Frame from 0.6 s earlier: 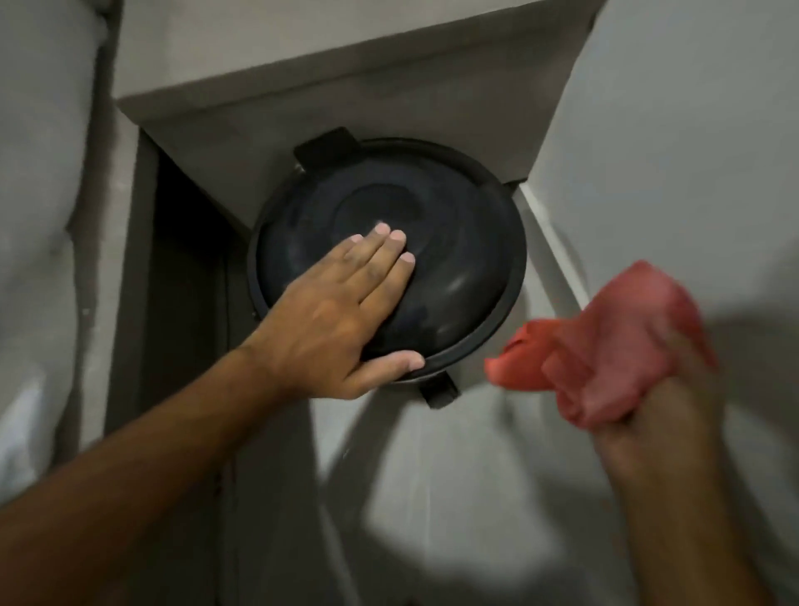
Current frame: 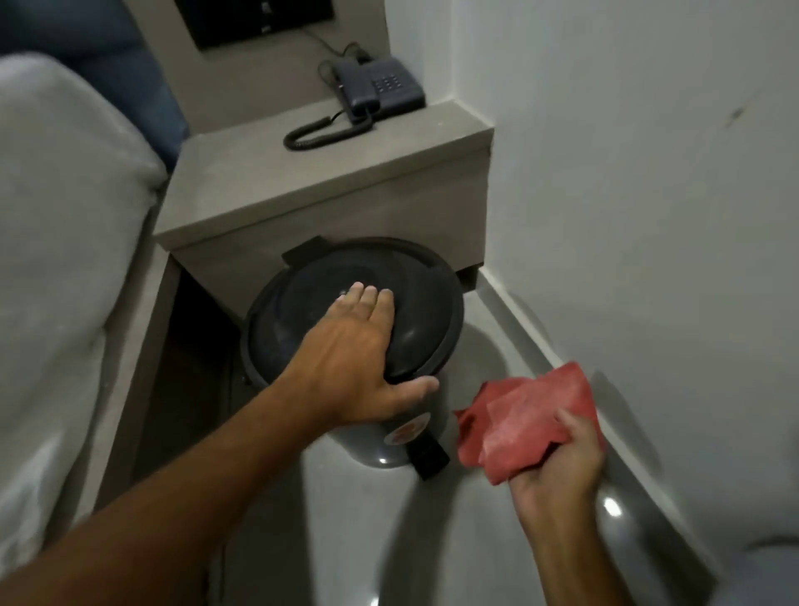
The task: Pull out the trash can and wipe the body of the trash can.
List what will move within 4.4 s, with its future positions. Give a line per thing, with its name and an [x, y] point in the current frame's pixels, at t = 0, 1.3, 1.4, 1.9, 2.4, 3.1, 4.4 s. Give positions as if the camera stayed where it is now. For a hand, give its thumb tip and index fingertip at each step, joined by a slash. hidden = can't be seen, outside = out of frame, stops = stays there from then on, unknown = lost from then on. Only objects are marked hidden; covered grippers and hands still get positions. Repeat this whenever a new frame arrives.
black pedal trash can: [365, 350] [364, 348] [365, 353] [355, 361] [344, 366] [347, 364] [380, 345]
red cleaning rag: [527, 421] [422, 351] [377, 365] [414, 334] [417, 311] [444, 373] [467, 394]
left hand: [438, 383]/[387, 282] [305, 371]/[305, 272] [303, 373]/[302, 275] [296, 378]/[289, 279] [277, 385]/[273, 285] [273, 388]/[275, 286] [457, 383]/[421, 284]
right hand: [558, 411]/[542, 386] [367, 330]/[399, 298] [277, 399]/[316, 338] [372, 301]/[382, 277] [362, 253]/[351, 266] [394, 376]/[410, 338] [501, 345]/[469, 328]

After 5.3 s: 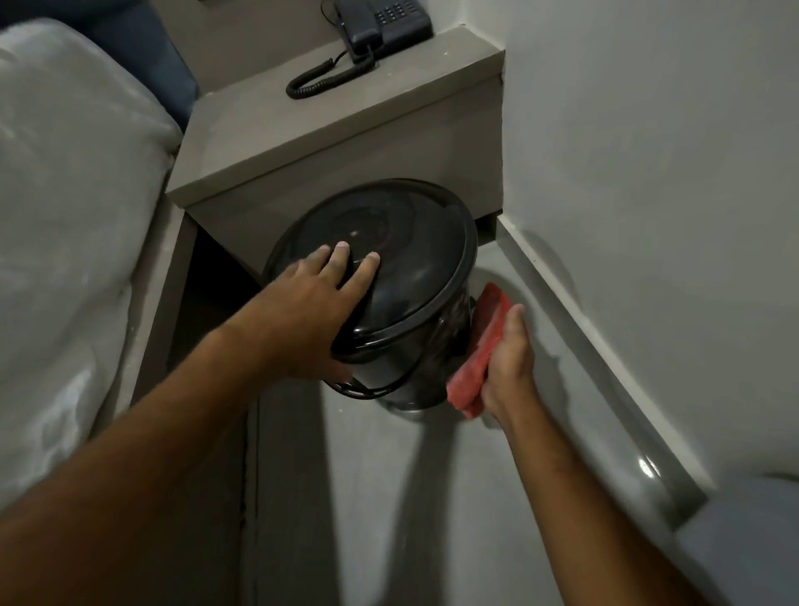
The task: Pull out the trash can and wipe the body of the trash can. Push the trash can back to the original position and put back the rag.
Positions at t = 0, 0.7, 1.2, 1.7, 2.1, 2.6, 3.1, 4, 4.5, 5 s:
black pedal trash can: [387, 294] [363, 300] [376, 288] [380, 298] [359, 299] [355, 315] [357, 309] [339, 324] [320, 295] [330, 303]
red cleaning rag: [478, 351] [416, 242] [375, 307] [470, 313] [404, 299] [440, 300] [419, 395] [415, 313] [395, 315] [357, 131]
left hand: [358, 367]/[371, 252] [301, 275]/[284, 253] [301, 277]/[286, 253] [316, 271]/[295, 243] [292, 276]/[278, 254] [269, 289]/[265, 235] [265, 291]/[266, 235] [235, 330]/[268, 254] [235, 336]/[229, 236] [239, 400]/[262, 316]
right hand: [514, 307]/[482, 300] [385, 239]/[394, 198] [325, 365]/[299, 319] [467, 276]/[465, 254] [347, 346]/[336, 298] [415, 241]/[414, 236] [359, 417]/[372, 374] [356, 333]/[378, 284] [461, 279]/[410, 270] outside

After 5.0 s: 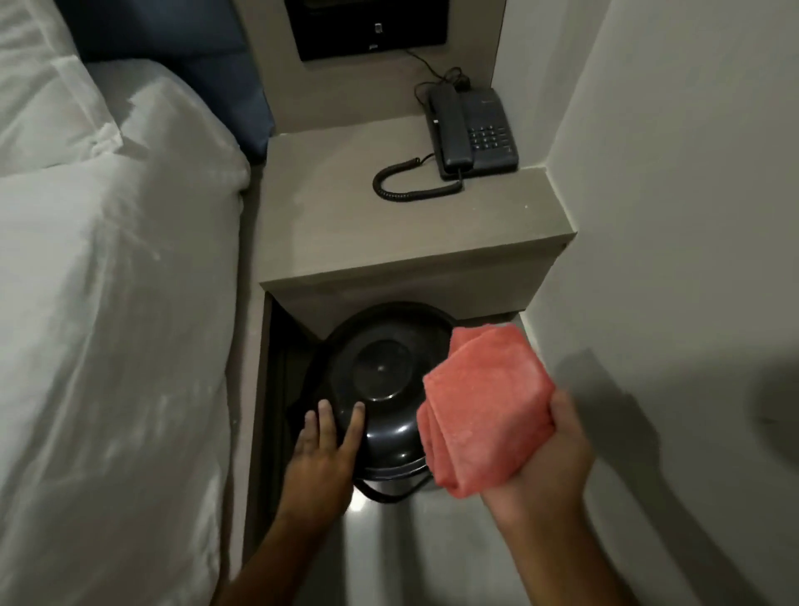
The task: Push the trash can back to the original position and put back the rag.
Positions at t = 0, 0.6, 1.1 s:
black pedal trash can: [381, 394] [421, 435] [421, 435]
red cleaning rag: [487, 406] [381, 192] [342, 178]
left hand: [330, 508]/[345, 430] [247, 116]/[360, 185] [311, 171]/[292, 159]
right hand: [617, 357]/[568, 324] [451, 125]/[411, 155] [393, 197]/[395, 172]

